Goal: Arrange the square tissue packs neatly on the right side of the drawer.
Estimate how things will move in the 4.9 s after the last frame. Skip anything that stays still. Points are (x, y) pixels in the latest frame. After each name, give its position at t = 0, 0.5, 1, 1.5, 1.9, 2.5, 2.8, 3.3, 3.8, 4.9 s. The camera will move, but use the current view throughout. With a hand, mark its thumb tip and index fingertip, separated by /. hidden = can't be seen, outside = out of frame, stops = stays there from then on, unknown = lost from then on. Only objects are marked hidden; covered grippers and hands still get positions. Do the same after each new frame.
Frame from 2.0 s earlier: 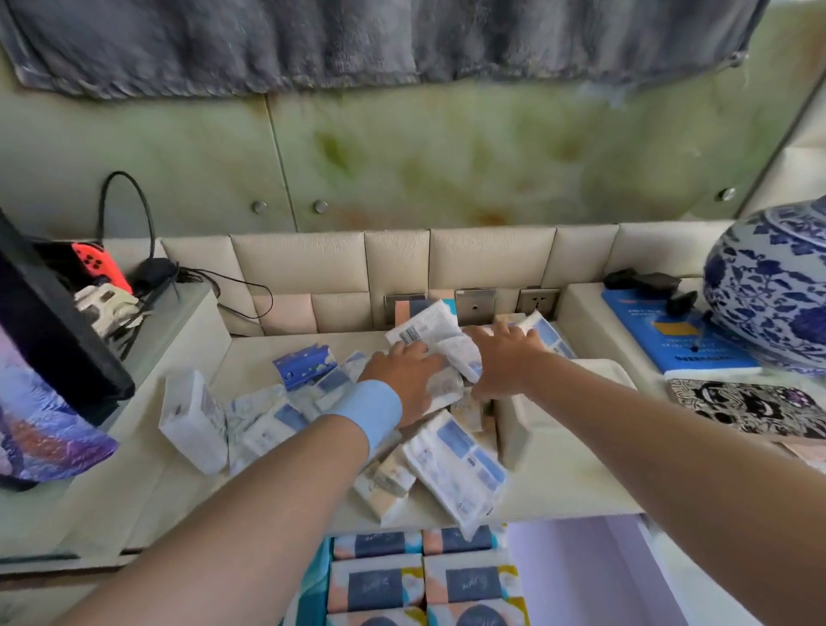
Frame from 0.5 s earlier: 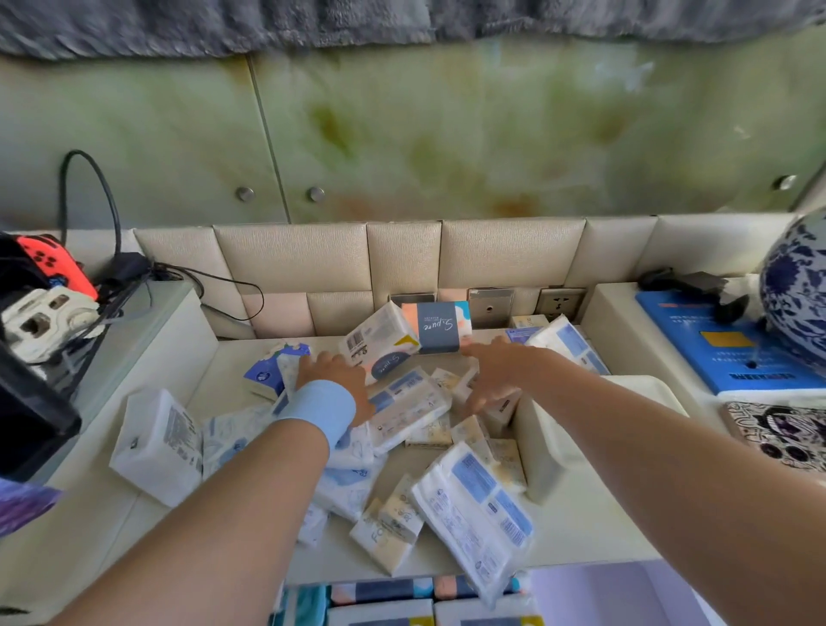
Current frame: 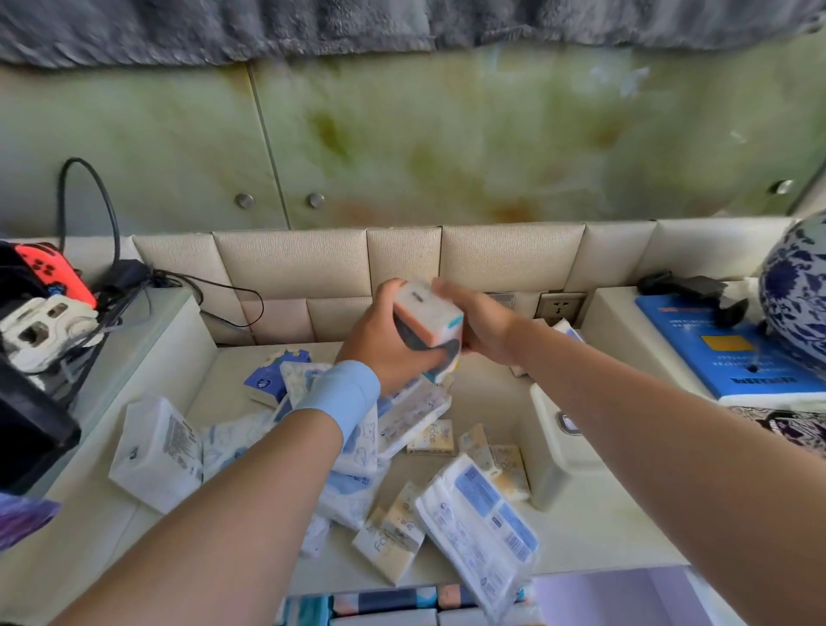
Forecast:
Spure square tissue pack: (427, 320) (350, 337) (367, 341) (370, 456) outside outside outside outside outside outside
Spure square tissue pack: hidden (430, 340) (449, 323) (510, 427) outside outside (590, 611) (588, 598) (586, 585) (586, 585)
left hand: (455, 348)/(410, 281) (371, 354)/(324, 302) (370, 334)/(335, 297) (353, 373)/(333, 409) (428, 597)/(400, 561) outside outside outside outside (368, 448)/(375, 402)
right hand: (430, 286)/(417, 321) (437, 365)/(449, 310) (462, 362)/(475, 303) (485, 442)/(515, 412) outside outside/(626, 586) outside/(648, 591) outside outside (449, 407)/(447, 399)

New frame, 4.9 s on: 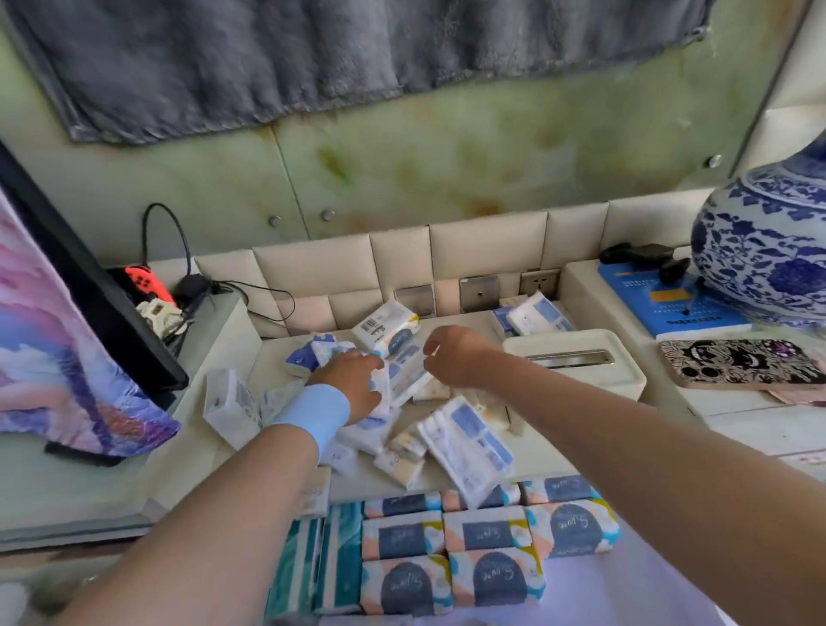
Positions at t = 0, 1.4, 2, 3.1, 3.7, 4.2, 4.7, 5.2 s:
Spure square tissue pack: (387, 328) (415, 311) (412, 319) (379, 339) (344, 442) (352, 528) (503, 511) (564, 557)
Spure square tissue pack: (403, 536) (403, 536) (403, 536) (403, 536) (403, 536) (403, 536) (403, 536) (425, 533)
Spure square tissue pack: (405, 585) (405, 585) (405, 585) (405, 585) (405, 585) (405, 585) (405, 585) (427, 578)
small cream tissue pack: hidden hidden hidden hidden hidden (437, 609) outside outside
left hand: (378, 389)/(382, 359) (416, 320)/(390, 303) (411, 328)/(386, 312) (375, 351)/(346, 334) (330, 461)/(310, 424) (327, 555)/(309, 498) (507, 542)/(482, 477) (436, 606)/(445, 530)
right hand: (432, 351)/(433, 350) (478, 288)/(480, 284) (479, 315)/(487, 320) (453, 394)/(453, 378) (404, 468)/(395, 464) outside/(384, 578) (524, 569)/(503, 499) (591, 582)/(565, 525)

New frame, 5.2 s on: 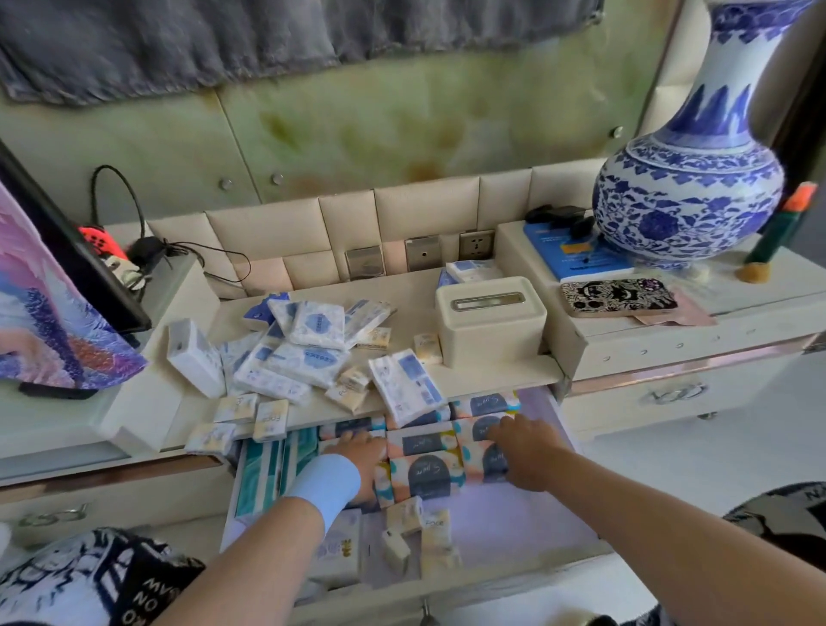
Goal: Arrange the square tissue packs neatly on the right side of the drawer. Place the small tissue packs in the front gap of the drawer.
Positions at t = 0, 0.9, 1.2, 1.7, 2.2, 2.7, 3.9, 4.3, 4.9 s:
Spure square tissue pack: (487, 461) (549, 460) stops
Spure square tissue pack: (374, 449) (404, 444) (394, 446) (391, 455) stops
Spure square tissue pack: (374, 484) (403, 480) (397, 483) (394, 486) stops
Spure square tissue pack: (422, 441) (451, 436) (446, 437) (460, 446) stops
Spure square tissue pack: (427, 475) (460, 472) (452, 473) (466, 477) stops
white tissue pack with gold logo: (338, 549) (338, 549) (338, 549) (321, 548) (299, 552) (311, 563) (250, 570) (249, 584) (256, 584)
flat wipes pack with blue oval: hidden hidden hidden (271, 600) (339, 589) (400, 572) stops
left hand: (376, 494)/(387, 442) (379, 493)/(391, 423) (374, 503)/(383, 423) (290, 543)/(297, 521) (305, 601)/(306, 583) (303, 573)/(295, 528) (248, 543)/(255, 502) (246, 549)/(274, 520) (238, 557)/(260, 543)
right hand: (499, 468)/(482, 431) (479, 473)/(457, 422) (459, 482)/(443, 429) (348, 516)/(333, 507) (328, 580)/(346, 582) (343, 564)/(327, 533) (333, 539)/(336, 535) (336, 581)/(336, 539) (346, 551)/(352, 531)

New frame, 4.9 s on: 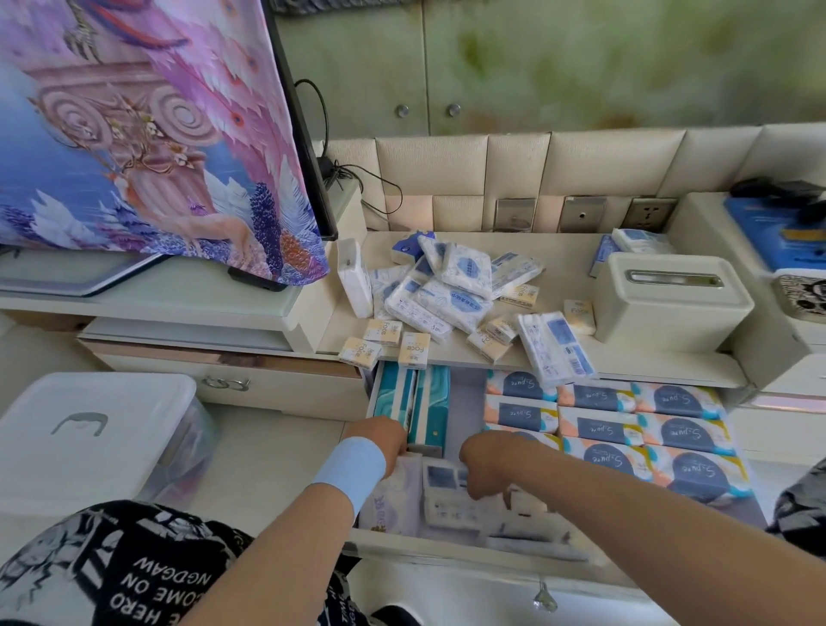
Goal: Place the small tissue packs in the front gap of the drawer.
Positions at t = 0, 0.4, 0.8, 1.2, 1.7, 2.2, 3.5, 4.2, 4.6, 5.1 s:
white tissue pack with gold logo: (354, 278) (354, 278) (354, 278) (354, 278) (354, 278) (354, 278) (354, 282) (390, 270) (460, 353) (460, 366)
flat wipes pack with blue oval: (532, 529) (532, 529) (566, 523) (597, 518) (643, 526) stops
flat wipes pack with blue labels: (448, 493) (448, 493) (506, 533) (538, 503) (568, 529) (532, 528) hidden hidden hidden hidden
left hand: (376, 460)/(391, 455) (427, 458)/(434, 448) (483, 548)/(483, 523) (530, 483)/(531, 475) (551, 550)/(550, 526) (519, 534)/(510, 502) (364, 311)/(353, 305) (361, 283)/(368, 282) (453, 325)/(444, 304) (446, 356)/(434, 343)
right hand: (474, 488)/(476, 471) (510, 499)/(510, 495) (528, 547)/(500, 517) (595, 495)/(568, 472) (611, 501)/(596, 493) (566, 546)/(555, 507) (390, 315)/(396, 281) (410, 250)/(406, 237) (483, 313)/(469, 308) (463, 385)/(469, 374)

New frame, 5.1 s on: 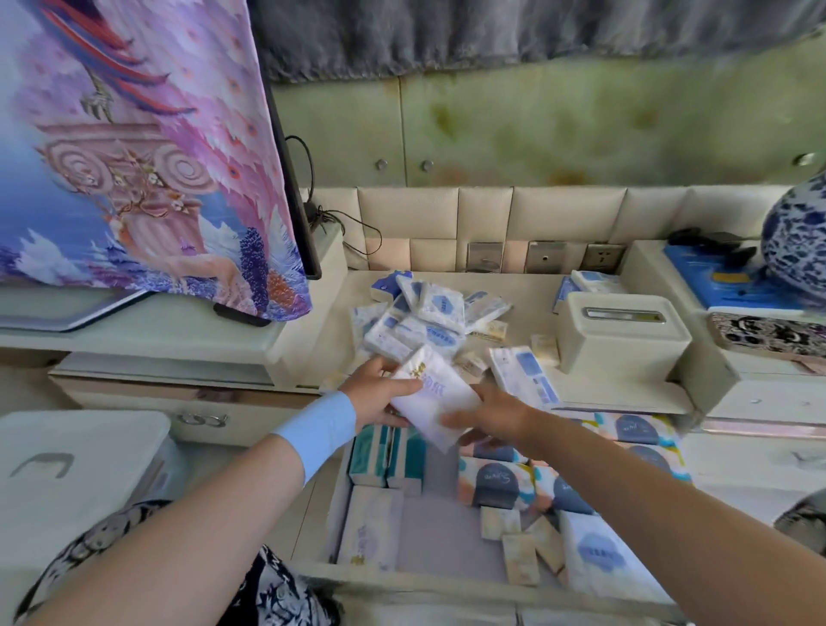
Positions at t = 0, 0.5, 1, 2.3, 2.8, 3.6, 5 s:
white tissue pack with gold logo: (435, 396) (417, 456) (395, 513) (369, 507) stops
small cream tissue pack: (339, 386) (339, 386) (339, 386) hidden (388, 422) (402, 458) (444, 493)
left hand: (421, 385)/(410, 374) (421, 463)/(413, 421) (370, 492)/(359, 474) (329, 404)/(350, 370) (382, 436)/(383, 415) (381, 460)/(410, 444) (433, 500)/(436, 486)
right hand: (437, 413)/(443, 403) (422, 428)/(422, 418) (409, 491)/(410, 481) (393, 409)/(382, 381) (432, 419)/(419, 412) (450, 478)/(440, 465) (485, 483)/(482, 492)

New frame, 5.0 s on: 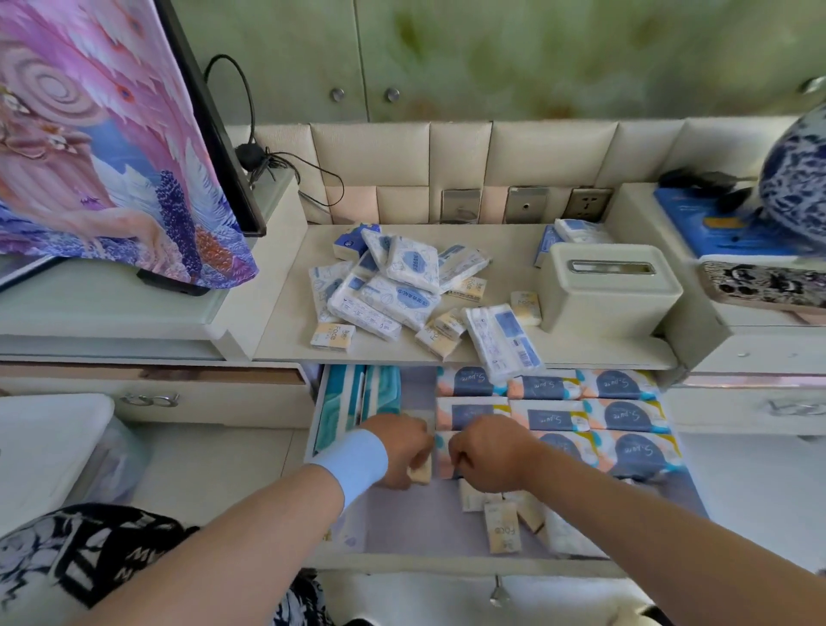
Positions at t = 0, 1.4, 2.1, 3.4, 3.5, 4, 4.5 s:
small cream tissue pack: (333, 336) (333, 336) (333, 336) (333, 336) (333, 336) (333, 336) (347, 346)
small cream tissue pack: (476, 497) (436, 503) (416, 482) hidden hidden hidden hidden
small cream tissue pack: (502, 527) hidden (467, 496) (414, 423) (410, 415) (413, 413) (416, 411)
left hand: (408, 476)/(411, 461) (430, 526)/(432, 493) (409, 489)/(400, 457) (395, 443)/(400, 405) (396, 444)/(399, 390) (403, 445)/(403, 425) (348, 350)/(346, 328)
right hand: (464, 455)/(461, 464) (448, 491)/(438, 509) (479, 508)/(481, 483) (421, 435)/(426, 407) (422, 427)/(425, 404) (423, 417)/(429, 416) (443, 367)/(436, 312)

